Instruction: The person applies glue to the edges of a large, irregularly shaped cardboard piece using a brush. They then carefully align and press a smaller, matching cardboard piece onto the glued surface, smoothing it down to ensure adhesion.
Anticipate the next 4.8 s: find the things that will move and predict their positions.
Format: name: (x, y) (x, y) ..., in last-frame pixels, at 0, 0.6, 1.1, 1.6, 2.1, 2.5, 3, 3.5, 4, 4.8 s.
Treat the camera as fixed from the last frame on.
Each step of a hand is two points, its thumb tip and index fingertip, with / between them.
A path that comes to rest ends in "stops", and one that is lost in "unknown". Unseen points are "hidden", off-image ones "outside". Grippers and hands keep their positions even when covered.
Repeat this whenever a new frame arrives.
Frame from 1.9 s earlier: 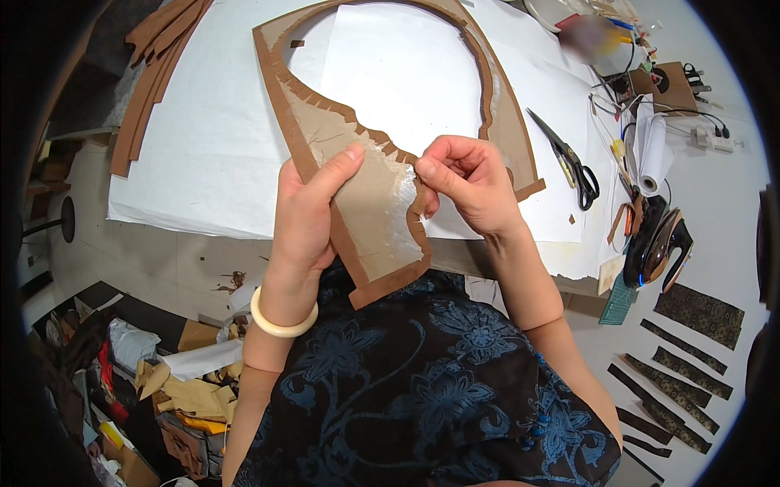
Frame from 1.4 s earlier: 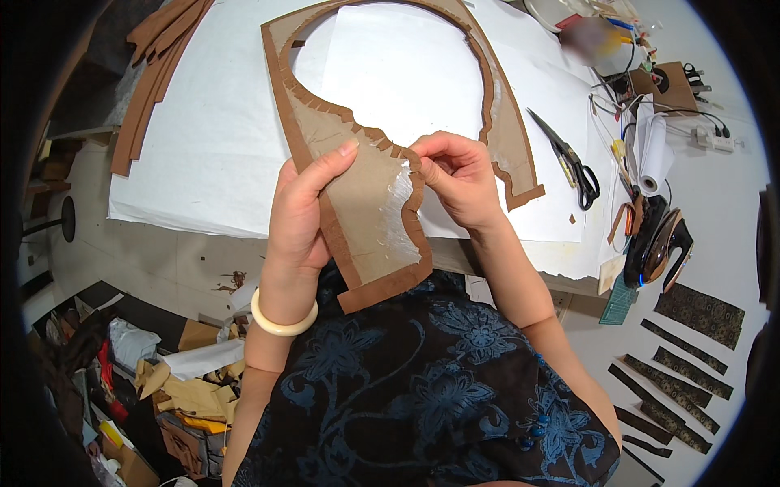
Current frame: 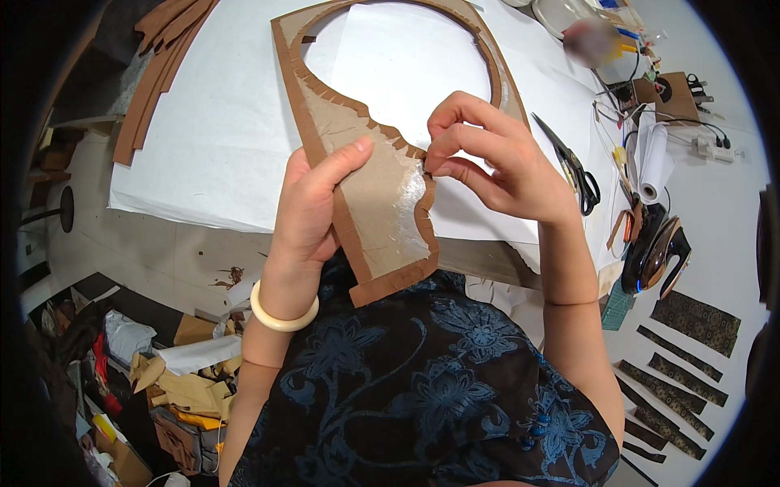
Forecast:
U-shaped cardboard panel with brown fabric edging: (353, 140) (350, 138) (350, 137) (345, 138) (344, 140) (341, 137) (340, 134) stops
left hand: (365, 140)/(379, 132) (357, 138)/(374, 128) (363, 141)/(376, 133) (365, 147)/(368, 134) (357, 144)/(366, 135) (356, 142)/(367, 132) (354, 137)/(362, 129) (359, 139)/(367, 131) (359, 134)/(370, 131) (355, 137)/(361, 129)
right hand: (438, 172)/(439, 162) (424, 174)/(421, 163) (422, 171)/(422, 161) (418, 163)/(428, 179) (420, 161)/(419, 172) (415, 159)/(408, 170) (415, 162)/(411, 173) (414, 175)/(411, 185) (414, 182)/(410, 184) (403, 176)/(404, 192)

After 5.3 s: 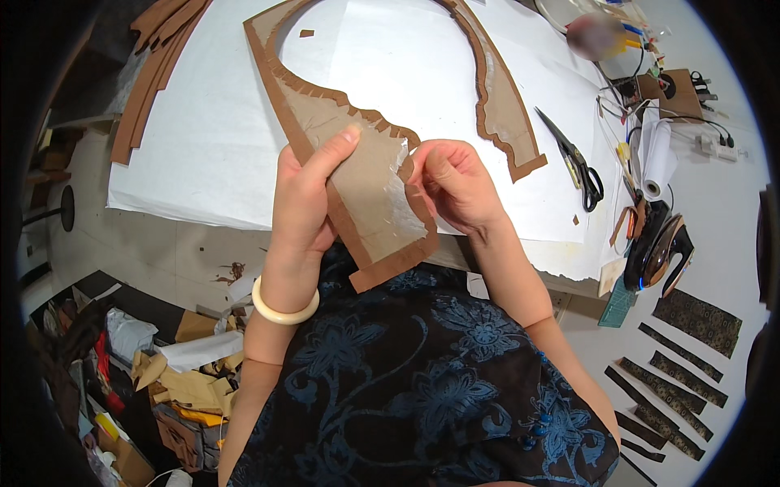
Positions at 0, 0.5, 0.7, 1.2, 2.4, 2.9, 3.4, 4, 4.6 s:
U-shaped cardboard panel with brown fabric edging: (334, 125) (335, 124) (335, 116) (341, 119) (338, 121) (338, 121) (341, 114) (373, 111) (379, 108)
left hand: (351, 127)/(360, 120) (353, 130)/(359, 125) (353, 129)/(366, 127) (360, 150)/(373, 142) (353, 150)/(370, 145) (350, 150)/(369, 143) (364, 146)/(380, 138) (406, 146)/(412, 135) (389, 133)/(399, 120)
right hand: (412, 160)/(412, 179) (391, 187)/(399, 199) (390, 172)/(396, 187) (389, 188)/(399, 202) (395, 211)/(394, 217) (398, 205)/(403, 222) (437, 231)/(447, 213) (459, 213)/(473, 201) (473, 197)/(469, 178)

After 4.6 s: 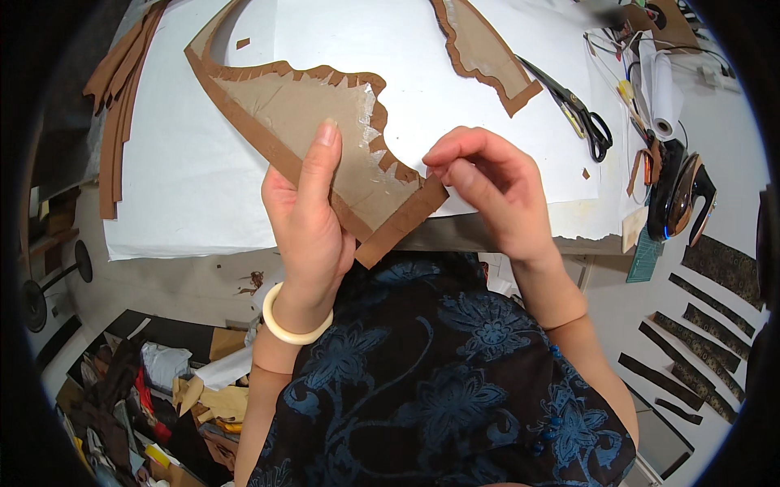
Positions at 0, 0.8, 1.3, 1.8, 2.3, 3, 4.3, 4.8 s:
U-shaped cardboard panel with brown fabric edging: (305, 107) (303, 109) (296, 114) (292, 121) (286, 127) (296, 136) (435, 206) (446, 207)
left hand: (324, 130)/(339, 110) (320, 129)/(349, 113) (326, 136)/(341, 119) (324, 143)/(339, 125) (327, 155)/(346, 135) (358, 164)/(372, 153) outside outside
right hand: (440, 181)/(433, 158) (438, 205)/(444, 185) (401, 187)/(415, 197) (377, 180)/(393, 187) (350, 110)/(362, 135) (299, 109)/(315, 125) (453, 196)/(448, 184) (462, 195)/(451, 177)

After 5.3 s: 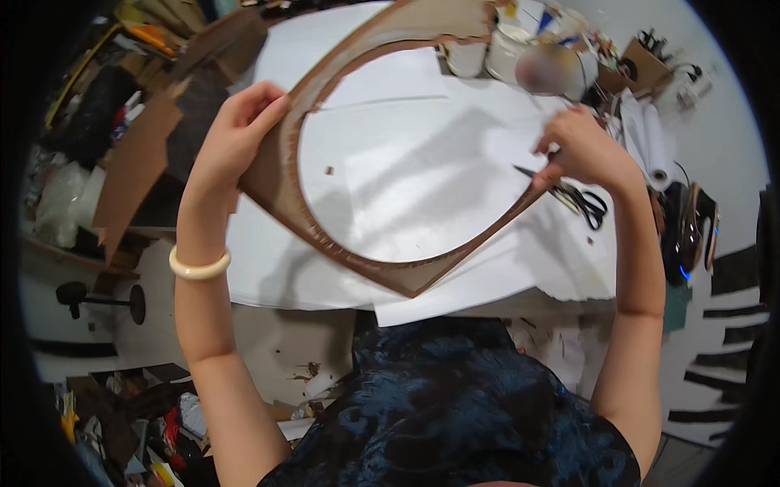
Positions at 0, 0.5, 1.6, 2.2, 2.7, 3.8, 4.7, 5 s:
U-shaped cardboard panel with brown fabric edging: (469, 250) (493, 216) (492, 230) (334, 243) (356, 266) (363, 272) stops
left hand: (285, 103)/(287, 116) (304, 230)/(312, 236) (313, 243)/(318, 246) (321, 237)/(326, 240) (344, 241)/(344, 250) (343, 240)/(348, 251) (346, 232)/(356, 247) (348, 236)/(354, 256)
right hand: (539, 185)/(539, 147) (504, 140)/(501, 137) (468, 168)/(475, 160) (420, 187)/(418, 185) (360, 247)/(363, 254) (364, 257)/(371, 260) (369, 229)/(366, 236) (365, 234)/(365, 240)

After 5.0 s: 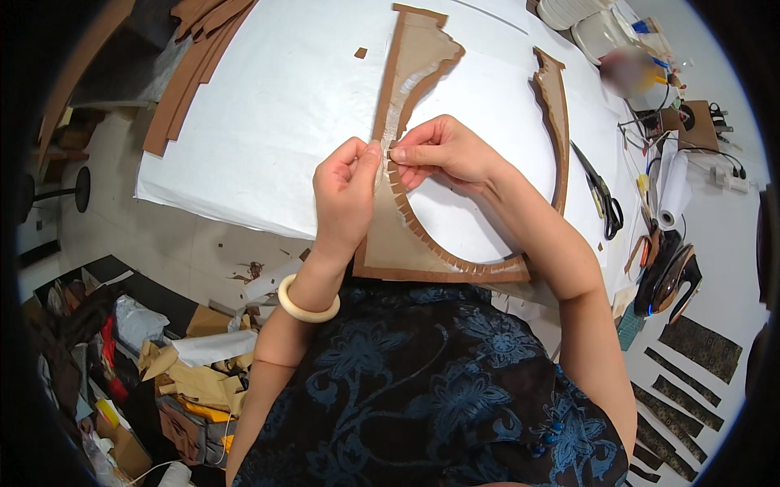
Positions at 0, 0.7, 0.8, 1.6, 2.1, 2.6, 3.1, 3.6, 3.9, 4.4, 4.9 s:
U-shaped cardboard panel with brown fabric edging: (385, 195) (389, 195) (386, 195) (386, 179) (386, 175) (390, 172) (387, 162) (391, 161) (386, 155) (389, 154) (392, 144)
left hand: (373, 146)/(373, 176) (386, 102)/(397, 123) (383, 101)/(399, 117) (382, 76)/(404, 98) (374, 80)/(402, 101) (380, 73)/(413, 97) (371, 60)/(405, 73) (374, 66)/(408, 87) (370, 62)/(408, 72) (387, 57)/(415, 69) (380, 62)/(417, 59)
right hand: (397, 151)/(392, 158) (392, 167)/(395, 173) (392, 168)/(395, 175) (393, 156)/(392, 159) (395, 149)/(393, 149) (398, 142)/(399, 147) (396, 135)/(395, 138) (399, 132)/(399, 133) (405, 129)/(402, 130) (402, 127)/(402, 128) (403, 120)/(406, 114)

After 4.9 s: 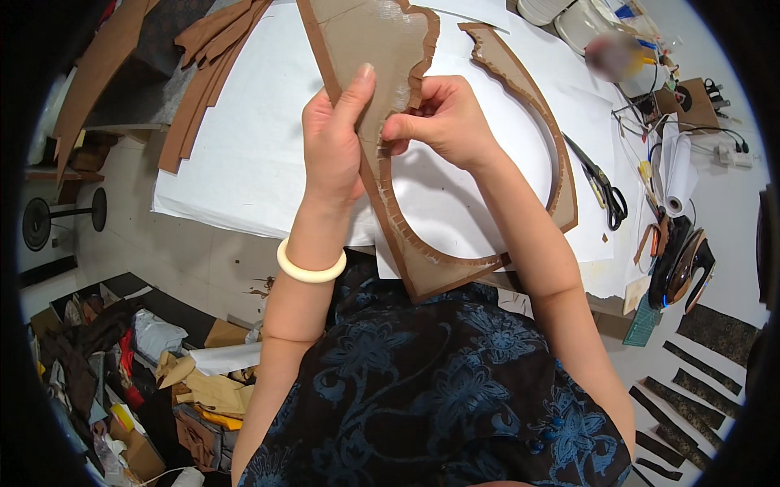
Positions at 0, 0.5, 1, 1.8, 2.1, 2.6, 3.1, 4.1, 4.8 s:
U-shaped cardboard panel with brown fabric edging: (373, 149) (374, 141) (375, 139) (376, 135) (378, 131) (372, 132) (378, 126) (370, 122) (387, 59)
left hand: (353, 77)/(389, 70) (364, 73)/(391, 80) (365, 80)/(390, 79) (375, 72)/(397, 80) (374, 64)/(399, 69) (365, 70)/(391, 74) (373, 52)/(394, 55) (352, 62)/(367, 50) outside/(405, 2)
right hand: (380, 126)/(385, 120) (384, 117)/(388, 117) (388, 117)/(394, 115) (402, 108)/(400, 106) (413, 92)/(400, 92) (400, 106)/(391, 94) (415, 88)/(404, 82) (417, 86)/(410, 86) (627, 17)/(630, 26)

